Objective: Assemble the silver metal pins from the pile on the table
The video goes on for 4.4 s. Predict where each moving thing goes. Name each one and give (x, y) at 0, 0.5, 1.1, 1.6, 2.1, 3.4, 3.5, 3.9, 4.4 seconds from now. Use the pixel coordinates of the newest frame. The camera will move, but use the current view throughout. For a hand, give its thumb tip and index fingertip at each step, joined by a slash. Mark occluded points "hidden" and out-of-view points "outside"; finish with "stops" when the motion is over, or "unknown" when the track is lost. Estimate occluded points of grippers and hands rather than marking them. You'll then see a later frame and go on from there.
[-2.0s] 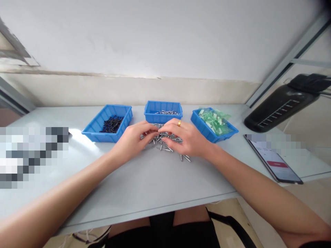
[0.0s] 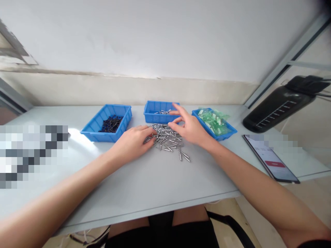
left hand: (155, 139)/(156, 137) (153, 141)/(154, 140) (153, 134)/(153, 134) (154, 136)/(154, 137) (155, 135)/(155, 135) (156, 133)/(157, 135) (159, 137)/(160, 137) (157, 135)/(158, 133) (159, 138)/(160, 136)
right hand: (170, 125)/(169, 110) (165, 137)/(160, 134) (166, 135)/(162, 135) (166, 135)/(162, 133) (165, 135)/(163, 135) (164, 137)/(163, 137) (163, 139)/(164, 141) (164, 137)/(161, 133) (164, 136)/(162, 136)

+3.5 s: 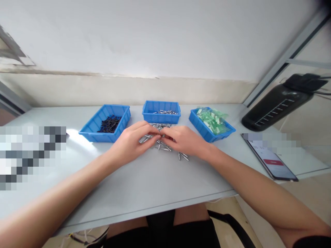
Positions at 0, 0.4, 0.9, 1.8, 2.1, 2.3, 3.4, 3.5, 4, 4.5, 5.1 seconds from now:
silver metal pin: (161, 136) (160, 131) (160, 134) (160, 133) (160, 131) (160, 128) (159, 129) (158, 129) (159, 128) hidden hidden
left hand: (158, 137)/(159, 137) (155, 135)/(157, 132) (157, 138)/(158, 136) (157, 135)/(157, 134) (155, 133)/(156, 132) (154, 133)/(155, 132) (154, 129)/(154, 130) (153, 130)/(154, 130) (154, 130)/(154, 128) (156, 144)/(155, 141) (154, 143)/(153, 145)
right hand: (162, 138)/(163, 140) (162, 137)/(160, 133) (162, 135)/(160, 135) (163, 138)/(161, 140) (164, 134)/(162, 135) (166, 131)/(164, 131) (165, 133)/(163, 134) (164, 134)/(162, 133) (164, 135)/(165, 138) (167, 129)/(163, 118) (163, 139)/(160, 139)

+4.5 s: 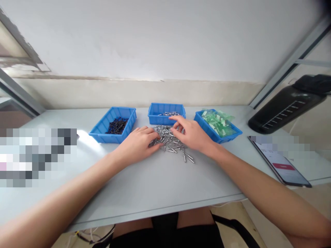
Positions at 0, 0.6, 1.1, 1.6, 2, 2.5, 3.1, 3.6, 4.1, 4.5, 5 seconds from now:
left hand: (162, 145)/(160, 142) (159, 145)/(158, 146) (160, 135)/(159, 135) (161, 139)/(162, 140) (161, 137)/(162, 139) (163, 136)/(164, 136) (163, 140)/(164, 143) (163, 140)/(164, 141) (161, 133)/(161, 134) (163, 136)/(166, 133) (163, 140)/(163, 141)
right hand: (173, 130)/(169, 120) (169, 141)/(165, 141) (168, 137)/(166, 138) (170, 135)/(166, 135) (172, 134)/(167, 133) (168, 140)/(169, 143) (170, 139)/(167, 139) (171, 137)/(168, 137) (170, 134)/(168, 134) (168, 139)/(166, 138) (168, 139)/(166, 138)

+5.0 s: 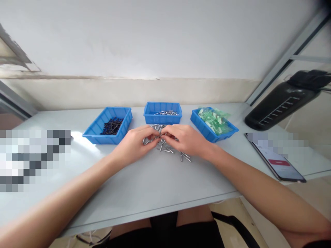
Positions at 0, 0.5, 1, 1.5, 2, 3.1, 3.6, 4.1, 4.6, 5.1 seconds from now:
silver metal pin: (160, 136) (161, 130) (161, 134) (160, 129) (159, 134) (159, 133) (160, 134) (159, 135) (160, 130) (159, 131)
left hand: (158, 139)/(159, 141) (157, 136)/(157, 136) (158, 135)/(159, 136) (157, 136)/(159, 136) (156, 139)/(158, 141) (154, 133)/(155, 133) (157, 137)/(159, 135) (158, 138)/(156, 137) (155, 135)/(157, 134) (155, 134)/(157, 134)
right hand: (163, 139)/(161, 138) (167, 130)/(166, 133) (163, 139)/(162, 142) (167, 131)/(162, 131) (165, 134)/(160, 135) (163, 137)/(161, 139) (161, 140)/(162, 142) (162, 139)/(160, 139) (165, 132)/(164, 133) (164, 135)/(162, 136)

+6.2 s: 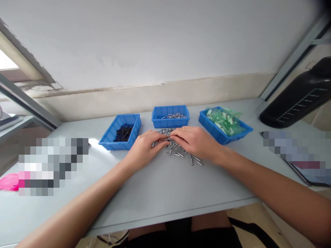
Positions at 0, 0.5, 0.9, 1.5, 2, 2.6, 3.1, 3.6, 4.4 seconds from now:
left hand: (168, 142)/(168, 140) (167, 140)/(169, 139) (166, 139)/(168, 137) (167, 143)/(169, 129) (162, 134)/(163, 135) (163, 139)/(165, 133) (166, 148)/(166, 146) (161, 142)/(160, 144) (162, 136)/(163, 135)
right hand: (174, 138)/(172, 140) (173, 141)/(173, 144) (172, 143)/(171, 144) (173, 140)/(171, 140) (175, 139)/(172, 136) (175, 136)/(176, 139) (175, 140)/(168, 134) (174, 146)/(169, 146) (174, 137)/(172, 138)

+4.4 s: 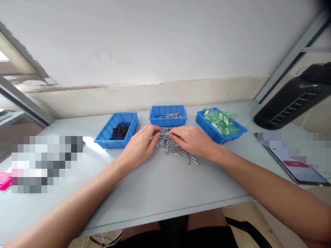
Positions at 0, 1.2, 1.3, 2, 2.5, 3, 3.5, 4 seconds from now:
right hand: (171, 137)/(169, 138) (169, 142)/(168, 141) (169, 140)/(167, 136) (171, 137)/(169, 138) (169, 141)/(167, 138) (172, 134)/(169, 135) (174, 132)/(170, 131) (171, 140)/(168, 140)

